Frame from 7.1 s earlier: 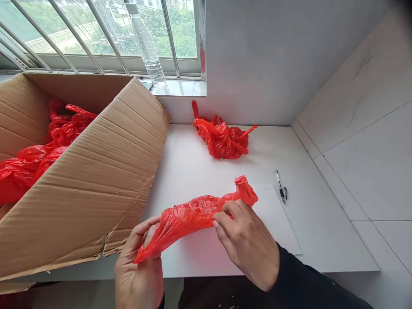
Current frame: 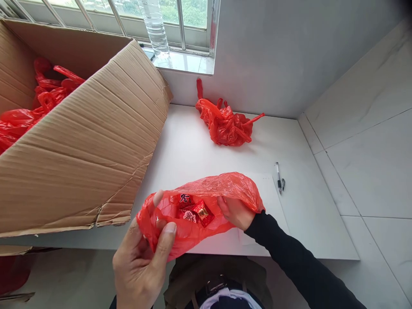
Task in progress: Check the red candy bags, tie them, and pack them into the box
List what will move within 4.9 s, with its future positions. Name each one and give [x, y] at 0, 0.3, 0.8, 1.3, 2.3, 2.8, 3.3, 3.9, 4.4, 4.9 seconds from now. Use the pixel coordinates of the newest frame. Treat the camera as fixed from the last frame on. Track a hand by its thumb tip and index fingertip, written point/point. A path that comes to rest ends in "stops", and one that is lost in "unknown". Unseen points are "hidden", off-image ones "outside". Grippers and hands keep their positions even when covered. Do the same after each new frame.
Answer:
red plastic candy bag: [200, 210] [199, 209] [198, 209] [197, 209] [197, 209] [197, 210] [198, 210] [196, 211] [207, 195] [209, 195]
red and yellow wrapped candy: hidden [209, 201] [207, 204] [206, 201] [205, 197] [206, 197] [207, 198] [205, 207] [201, 216] [198, 218]
left hand: [174, 224]/[157, 196] [174, 222]/[156, 195] [173, 224]/[153, 196] [174, 224]/[156, 196] [174, 221]/[156, 194] [177, 222]/[160, 194] [176, 223]/[159, 195] [174, 224]/[155, 196] [193, 221]/[191, 219] [188, 222]/[186, 227]

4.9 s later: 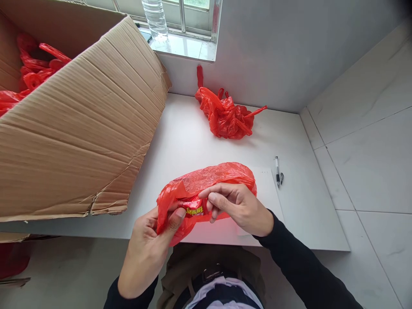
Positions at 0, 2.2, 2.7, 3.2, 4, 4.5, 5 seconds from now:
red plastic candy bag: [206, 186] [169, 216] [155, 233] [122, 242] [122, 236] [151, 217] [163, 201]
left hand: [184, 213]/[182, 217] [106, 231]/[110, 195] [168, 239]/[182, 202] [108, 209]/[143, 186] [131, 204]/[156, 193] [127, 184]/[142, 161] unknown
right hand: [210, 197]/[199, 198] [238, 180]/[231, 176] unknown

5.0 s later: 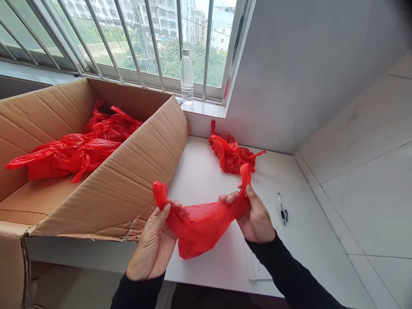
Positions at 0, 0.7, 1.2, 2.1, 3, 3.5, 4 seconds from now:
red plastic candy bag: [201, 225] [205, 228] [208, 231] [217, 241] [188, 216] outside [112, 175]
large open cardboard box: [89, 167] [89, 167] [89, 167] [89, 167] [89, 167] [52, 187] [5, 207]
right hand: [249, 185]/[239, 188] [210, 222]/[211, 216] [226, 222]/[221, 222] [215, 219]/[208, 220] [232, 211]/[232, 199] [31, 260]/[31, 208] outside/[70, 257]

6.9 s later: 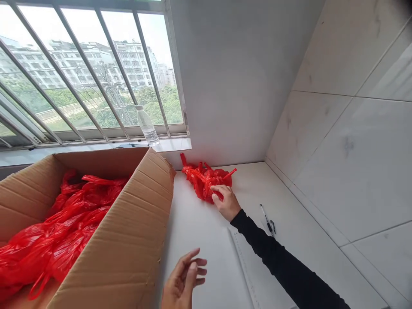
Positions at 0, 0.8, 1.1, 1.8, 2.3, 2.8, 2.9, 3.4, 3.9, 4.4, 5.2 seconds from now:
knotted red plastic candy bag: [209, 186] [216, 286] [222, 262] [222, 262] [222, 262] [218, 262] [217, 262] [216, 261] [218, 258] [219, 261] [223, 274]
right hand: [215, 196]/[210, 190] [231, 276]/[215, 253] [230, 236]/[229, 239] [231, 238]/[227, 231] [229, 252]/[226, 232] [229, 263]/[224, 243] [228, 265]/[222, 247] [226, 257]/[222, 251] [227, 259]/[224, 248] [227, 256]/[226, 257] [227, 258]/[225, 256]

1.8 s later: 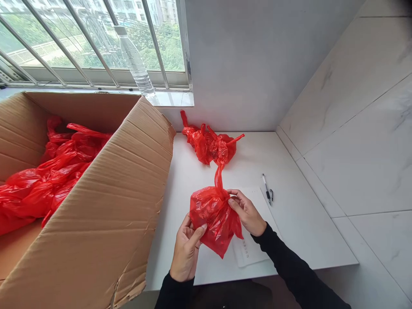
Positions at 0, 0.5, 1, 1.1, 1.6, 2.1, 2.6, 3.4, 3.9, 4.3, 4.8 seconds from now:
knotted red plastic candy bag: [215, 218] [215, 218] [212, 218] [210, 218] [209, 216] [212, 215] [213, 218] [216, 228] [211, 229] [209, 226] [210, 214]
left hand: [207, 223]/[200, 205] [215, 226]/[209, 210] [206, 225]/[205, 211] [204, 224]/[203, 210] [210, 226]/[208, 219] [215, 231]/[210, 212] [211, 225]/[211, 215] [206, 222]/[207, 212] [205, 222]/[205, 213] [212, 228]/[206, 215] [207, 222]/[205, 210]
right hand: [228, 201]/[224, 194] [224, 213]/[222, 195] [223, 221]/[219, 204] [222, 223]/[217, 207] [220, 216]/[217, 210] [222, 218]/[219, 208] [222, 216]/[220, 215] [221, 217]/[219, 214] [221, 220]/[216, 208] [219, 226]/[215, 216] [213, 240]/[209, 218]

